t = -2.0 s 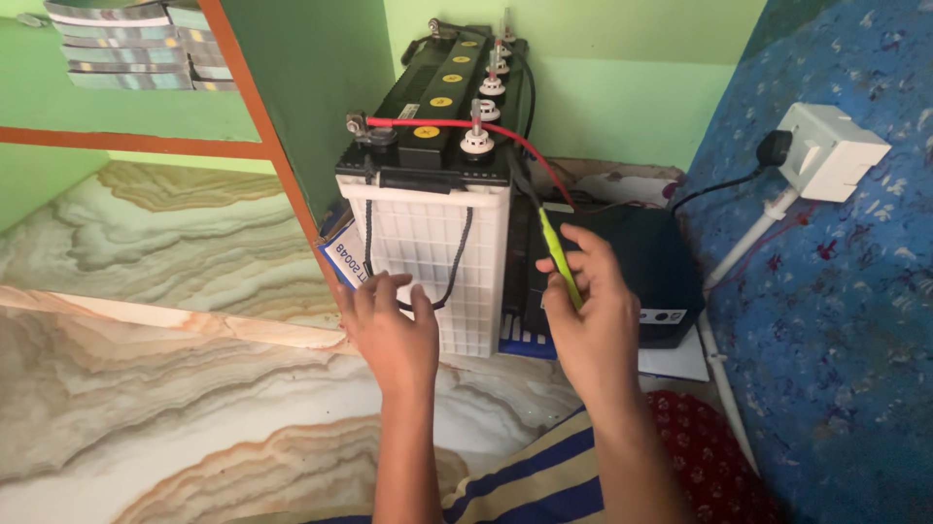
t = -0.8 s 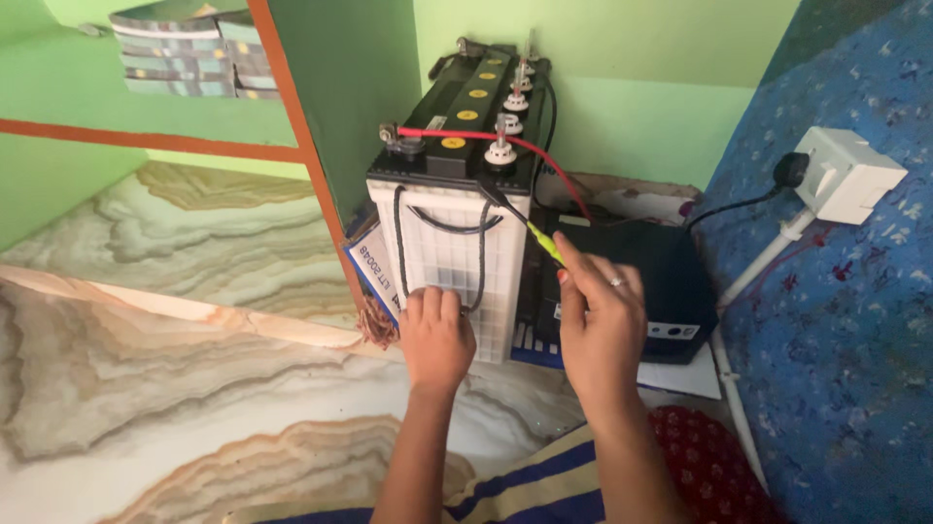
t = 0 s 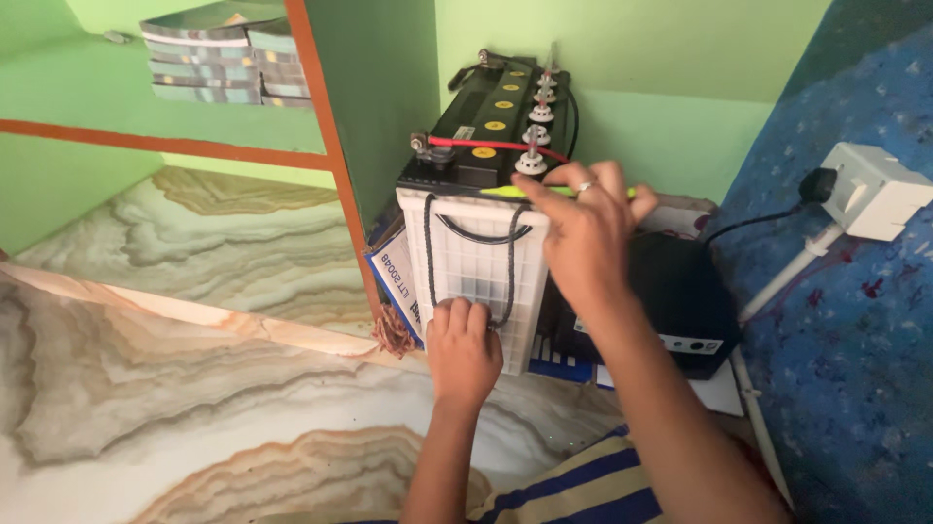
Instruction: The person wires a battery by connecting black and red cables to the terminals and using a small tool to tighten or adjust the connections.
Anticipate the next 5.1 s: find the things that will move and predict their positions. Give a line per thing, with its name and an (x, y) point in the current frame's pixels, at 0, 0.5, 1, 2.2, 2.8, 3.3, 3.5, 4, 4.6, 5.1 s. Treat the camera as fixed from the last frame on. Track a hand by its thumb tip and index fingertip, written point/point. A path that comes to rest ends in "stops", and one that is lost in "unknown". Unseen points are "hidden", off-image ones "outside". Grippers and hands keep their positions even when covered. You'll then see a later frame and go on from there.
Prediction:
green and black toothbrush: (510, 192) (504, 190) (539, 200) (502, 209) (510, 208) (514, 209) (539, 201) (546, 209) (539, 203) (539, 206)
right hand: (559, 217)/(510, 186) (545, 201)/(510, 182) (583, 215)/(547, 194) (528, 218)/(516, 199) (541, 218)/(519, 196) (555, 229)/(520, 200) (577, 215)/(554, 202) (592, 235)/(569, 211) (576, 209)/(550, 194) (574, 217)/(547, 198)

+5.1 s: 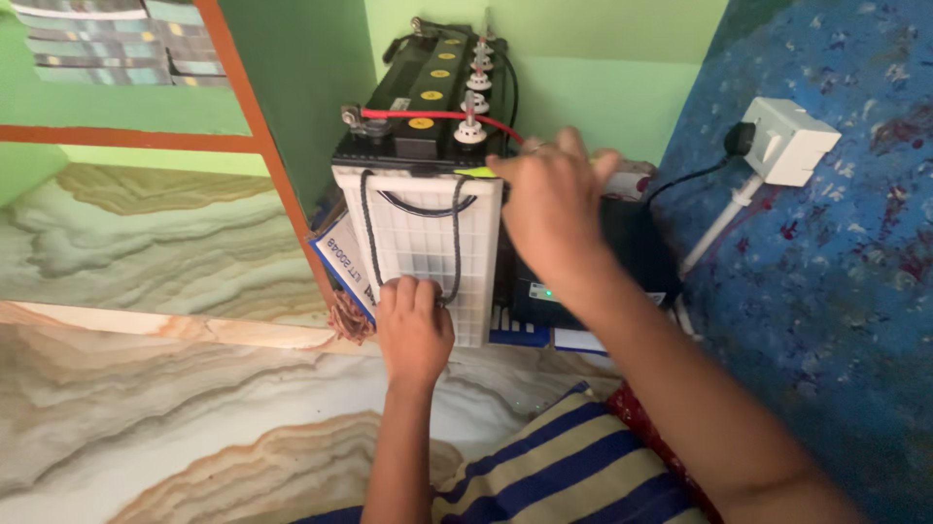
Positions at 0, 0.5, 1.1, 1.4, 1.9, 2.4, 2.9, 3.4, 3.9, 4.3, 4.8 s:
green and black toothbrush: (480, 172) (498, 168) (419, 175) (420, 163) (480, 176) (493, 228) (546, 226) (523, 232) (496, 255) (492, 235) (425, 286)
black rope battery handle: (418, 300) (421, 298) (417, 298) (416, 299) (415, 298) (414, 297) (367, 289) (367, 280) (337, 242) (333, 195) (356, 216)
left hand: (438, 309)/(437, 292) (440, 309)/(437, 292) (438, 307)/(434, 292) (438, 307)/(434, 291) (435, 307)/(432, 290) (433, 309)/(433, 288) (374, 297)/(361, 284) (371, 292)/(359, 276) (354, 274)/(310, 239) (391, 273)/(332, 218) (369, 297)/(320, 230)
right hand: (515, 181)/(487, 163) (535, 184)/(509, 170) (444, 186)/(438, 158) (446, 160)/(435, 148) (525, 211)/(489, 192) (527, 253)/(503, 234) (571, 246)/(565, 224) (555, 254)/(540, 233) (513, 262)/(506, 244) (512, 256)/(509, 235) (444, 300)/(435, 269)

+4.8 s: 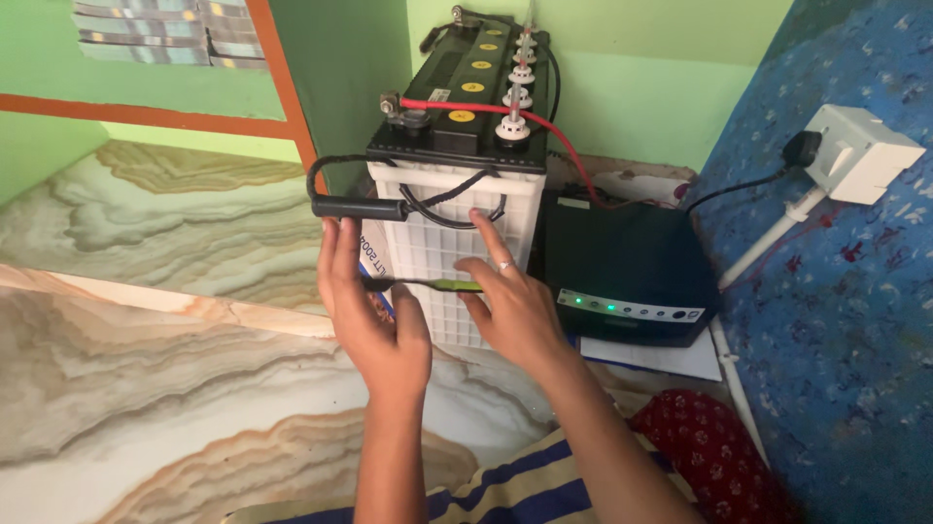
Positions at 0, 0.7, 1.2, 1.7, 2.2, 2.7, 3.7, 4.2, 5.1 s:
green and black toothbrush: (449, 285) (483, 298) (366, 301) (400, 255) (400, 277) (389, 274) (394, 314) (370, 367) (386, 309)
black rope battery handle: (382, 208) (461, 242) (468, 243) (482, 255) (474, 243) (475, 250) (471, 249) (468, 247) (460, 245)
left hand: (392, 295)/(345, 222) (332, 329)/(340, 290) (400, 290)/(420, 277) (402, 275)/(420, 277) (399, 294)/(418, 301) (390, 300)/(397, 293) (393, 335)/(406, 344) (378, 384)/(383, 391) (391, 324)/(392, 319)
right hand: (468, 300)/(460, 268) (513, 258)/(526, 261) (524, 255)/(535, 240) (509, 260)/(540, 201) (497, 267)/(527, 206) (502, 268)/(525, 207) (502, 264)/(525, 206) stops

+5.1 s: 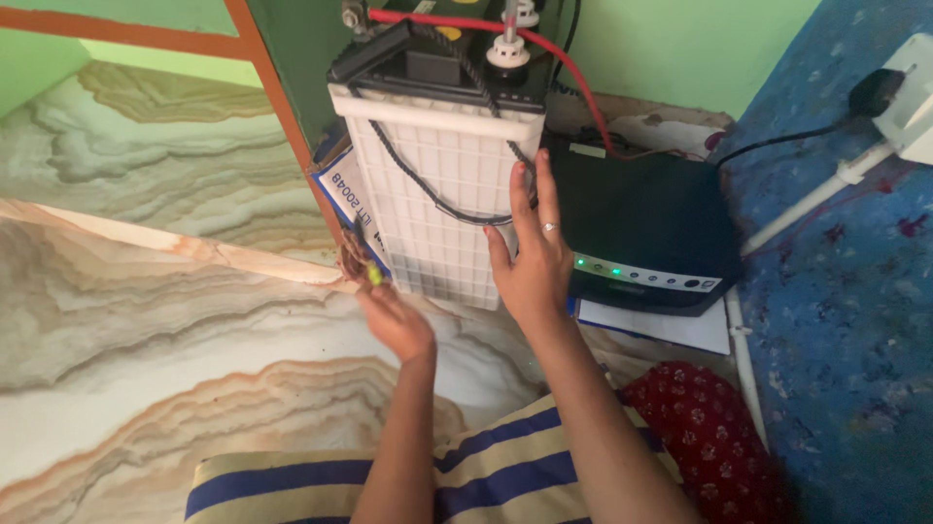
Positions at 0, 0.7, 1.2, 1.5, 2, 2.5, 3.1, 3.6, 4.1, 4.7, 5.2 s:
green and black toothbrush: (373, 271) (410, 336) (404, 303) (407, 316) (415, 319) (424, 308) (411, 305) (406, 334) (413, 305) (412, 327) (414, 302)
left hand: (377, 288)/(380, 281) (403, 350)/(405, 358) (401, 321)/(419, 332) (407, 327)/(425, 345) (422, 337)/(441, 336) (429, 320)/(444, 325) (420, 326)/(423, 330) (413, 340)/(420, 349) (422, 324)/(429, 332) (414, 328)/(422, 336) (427, 322)/(433, 328)
right hand: (486, 230)/(517, 164) (483, 234)/(514, 167) (471, 229)/(517, 166) (471, 223)/(516, 166) (467, 225)/(506, 164) (473, 223)/(543, 172) (474, 228)/(532, 168) stops

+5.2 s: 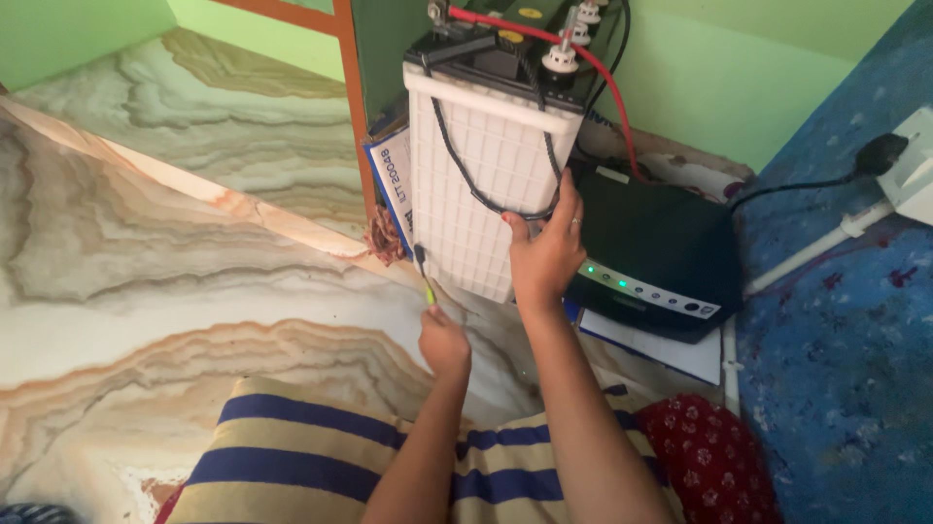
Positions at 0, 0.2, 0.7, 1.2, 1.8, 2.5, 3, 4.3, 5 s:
green and black toothbrush: (429, 290) (433, 297) (436, 307) (434, 306) (462, 308) (460, 306) (467, 302) (475, 301) (471, 323)
left hand: (437, 311)/(441, 319) (440, 311)/(444, 324) (439, 323)/(440, 333) (436, 316)/(451, 328) (475, 315)/(485, 325) (471, 308)/(486, 322) (484, 304)/(491, 313) (488, 310)/(508, 319) (487, 331)/(481, 338)

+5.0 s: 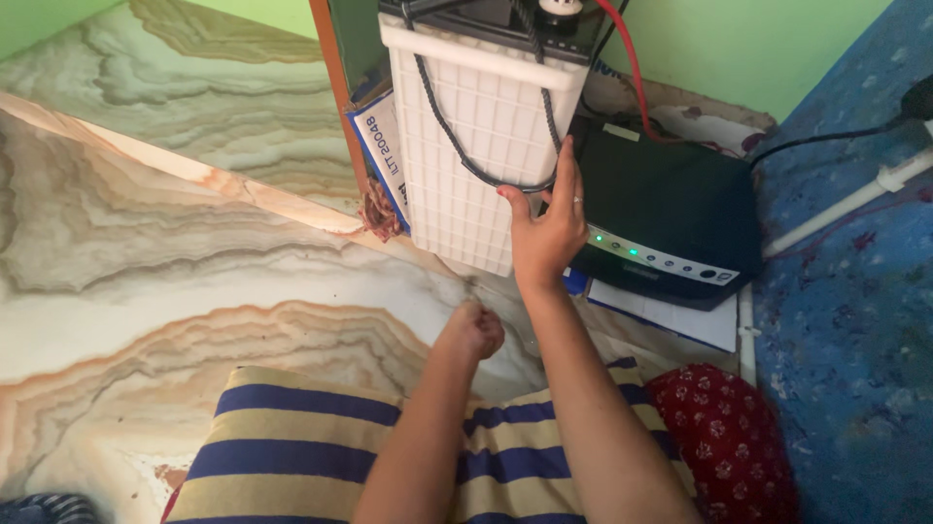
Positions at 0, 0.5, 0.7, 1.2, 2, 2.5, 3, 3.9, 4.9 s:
green and black toothbrush: (471, 295) (450, 290) (451, 275) (451, 280) (432, 289) (379, 319) (438, 277) (488, 293) (448, 282)
left hand: (488, 303)/(482, 310) (461, 296)/(481, 304) (461, 284)/(480, 299) (458, 291)/(471, 299) (437, 306)/(435, 315) (407, 310)/(410, 324) (439, 288)/(448, 309) (483, 296)/(507, 328) (454, 292)/(469, 300)

